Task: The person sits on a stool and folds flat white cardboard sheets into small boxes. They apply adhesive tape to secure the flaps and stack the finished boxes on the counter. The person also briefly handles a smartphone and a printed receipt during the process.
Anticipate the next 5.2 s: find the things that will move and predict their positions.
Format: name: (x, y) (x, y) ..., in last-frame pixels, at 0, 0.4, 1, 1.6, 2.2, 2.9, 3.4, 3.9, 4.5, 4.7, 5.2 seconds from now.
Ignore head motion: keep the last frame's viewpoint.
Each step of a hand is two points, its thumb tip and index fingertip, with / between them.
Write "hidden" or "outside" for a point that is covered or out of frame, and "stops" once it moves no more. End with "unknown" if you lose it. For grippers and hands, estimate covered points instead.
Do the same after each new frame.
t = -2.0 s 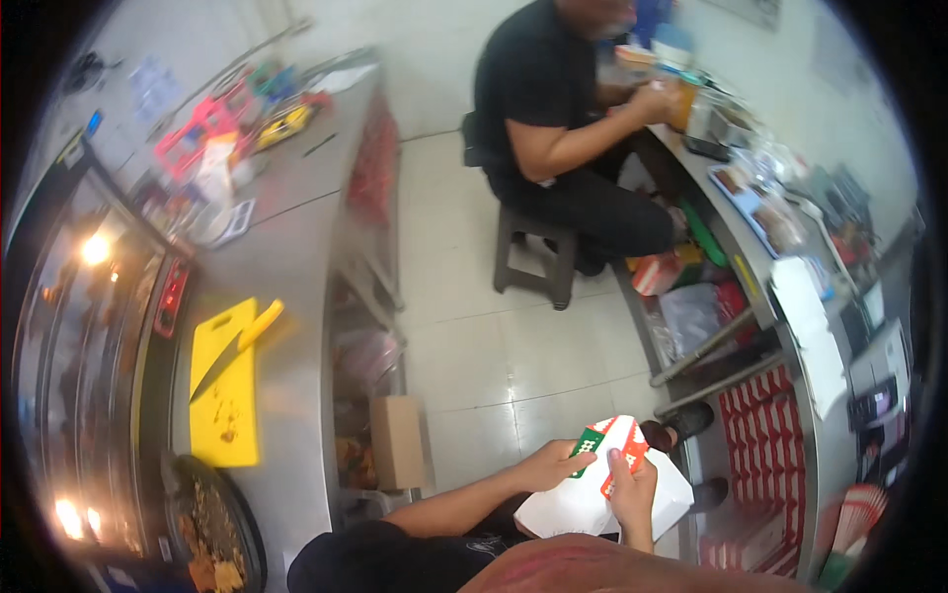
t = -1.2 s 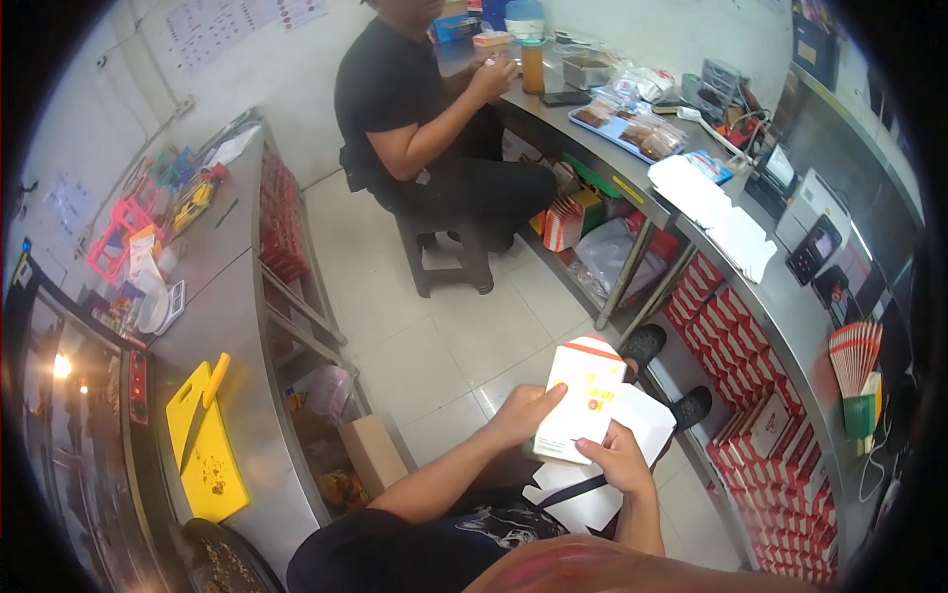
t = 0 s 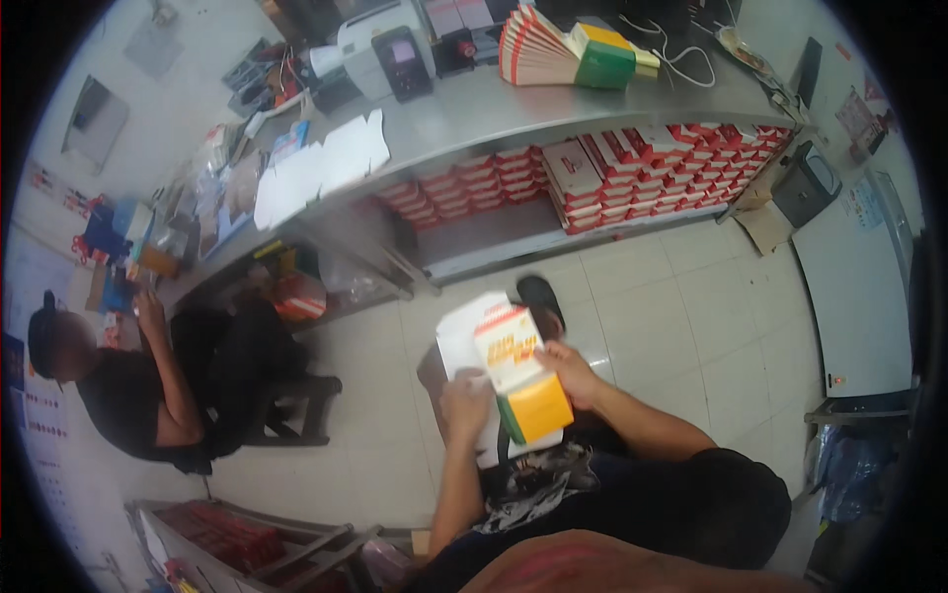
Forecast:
yellow, green and white printed carton: (521, 374) (506, 386) (605, 5) (594, 19) (566, 11) stops
flat white cardboard sheet: (474, 363) (447, 344) (392, 115) (491, 135) (497, 107) (487, 91) stops
printed paper receipt: hidden (328, 54) (328, 54) (328, 54) (328, 54) (328, 54) (329, 44) (335, 82) (331, 104) (327, 115) (302, 134)
left hand: (492, 387)/(469, 381) (460, 388)/(432, 394) (383, 197)/(377, 203) (498, 200)/(474, 221) (520, 171)/(480, 187) (327, 83)/(325, 85) (323, 56)/(318, 47) (313, 113)/(314, 88) (323, 104)/(326, 78) (326, 102)/(327, 76) (282, 105)/(295, 92)
right hand: (535, 353)/(531, 361) (511, 377)/(513, 380) (597, 14)/(602, 36) (560, 46)/(576, 62) (583, 5)/(590, 19) (701, 86)/(704, 92) (369, 72)/(385, 59) (322, 94)/(327, 90) (321, 125)/(325, 131) (316, 135)/(321, 141) (303, 112)/(297, 117)

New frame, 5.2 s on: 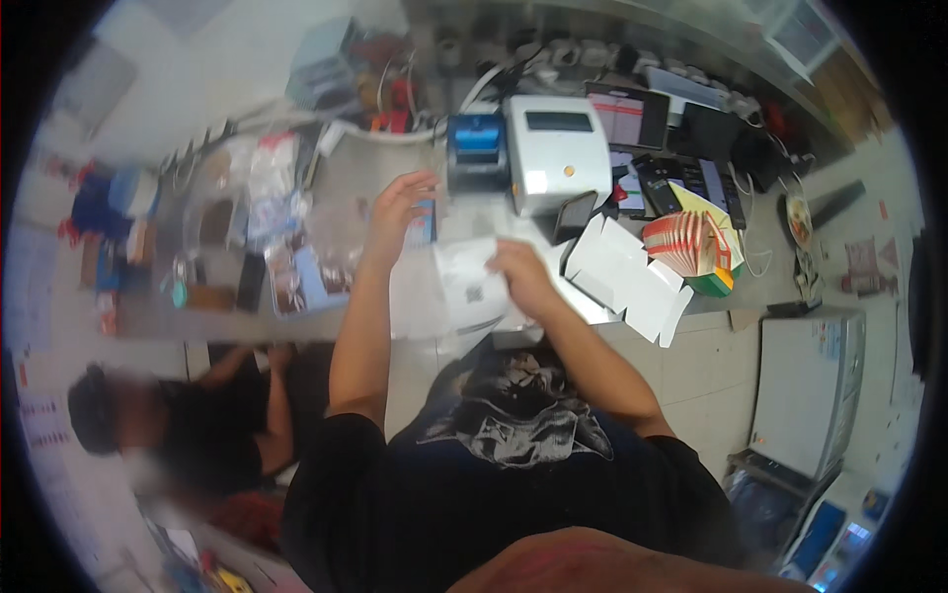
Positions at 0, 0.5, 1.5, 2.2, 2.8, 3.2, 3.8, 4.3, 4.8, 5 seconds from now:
printed paper receipt: (474, 285) (491, 379) outside outside outside outside outside stops
left hand: (424, 203)/(432, 177) (424, 401)/(401, 355) outside outside outside outside unknown
right hand: (482, 267)/(466, 258) (466, 363)/(453, 369) outside outside outside outside unknown

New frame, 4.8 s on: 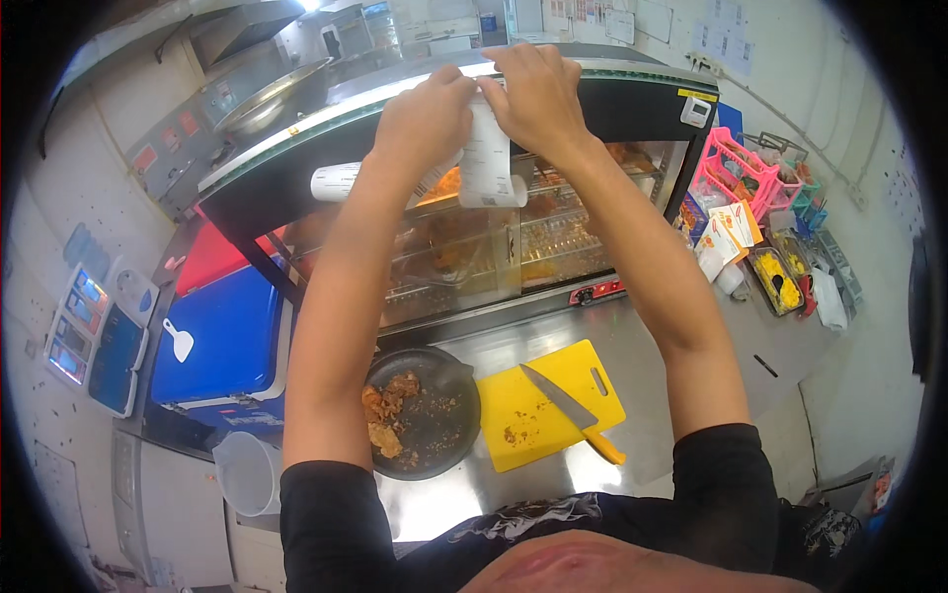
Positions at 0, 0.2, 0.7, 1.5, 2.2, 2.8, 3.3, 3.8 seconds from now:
printed paper receipt: (487, 156) (499, 149) (499, 131) stops
printed paper receipt: (370, 181) (419, 186) (462, 307) (497, 391) (384, 162) (376, 175) (371, 177) (373, 168)
left hand: (458, 107)/(468, 85) (450, 106)/(461, 77) (462, 269)/(444, 216) (474, 390)/(478, 369) (339, 100)/(330, 79) (349, 127)/(351, 113) (342, 128)/(342, 121) (339, 128)/(338, 120)
right hand: (482, 81)/(489, 64) (490, 78)/(491, 51) (475, 273)/(465, 259) (560, 329)/(587, 266) (368, 124)/(365, 97) (358, 119)/(366, 97) (364, 125)/(377, 108) (367, 121)/(378, 104)

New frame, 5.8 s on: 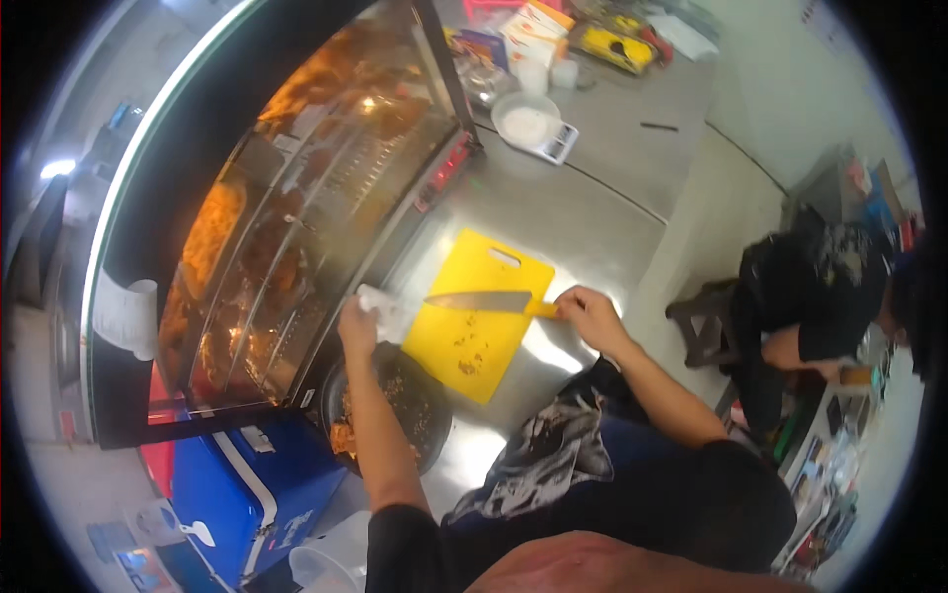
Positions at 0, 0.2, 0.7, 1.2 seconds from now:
printed paper receipt: (385, 311) (449, 301) (464, 298) (309, 234)
yellow-handled knife: (504, 302) (493, 305) (492, 318) (492, 336)
left hand: (373, 317)/(361, 310) (436, 332)/(440, 321) (477, 357)/(461, 333) (271, 245)/(203, 236)
right hand: (565, 302)/(561, 303) (503, 278)/(492, 294) (454, 295)/(449, 298) (216, 178)/(204, 147)

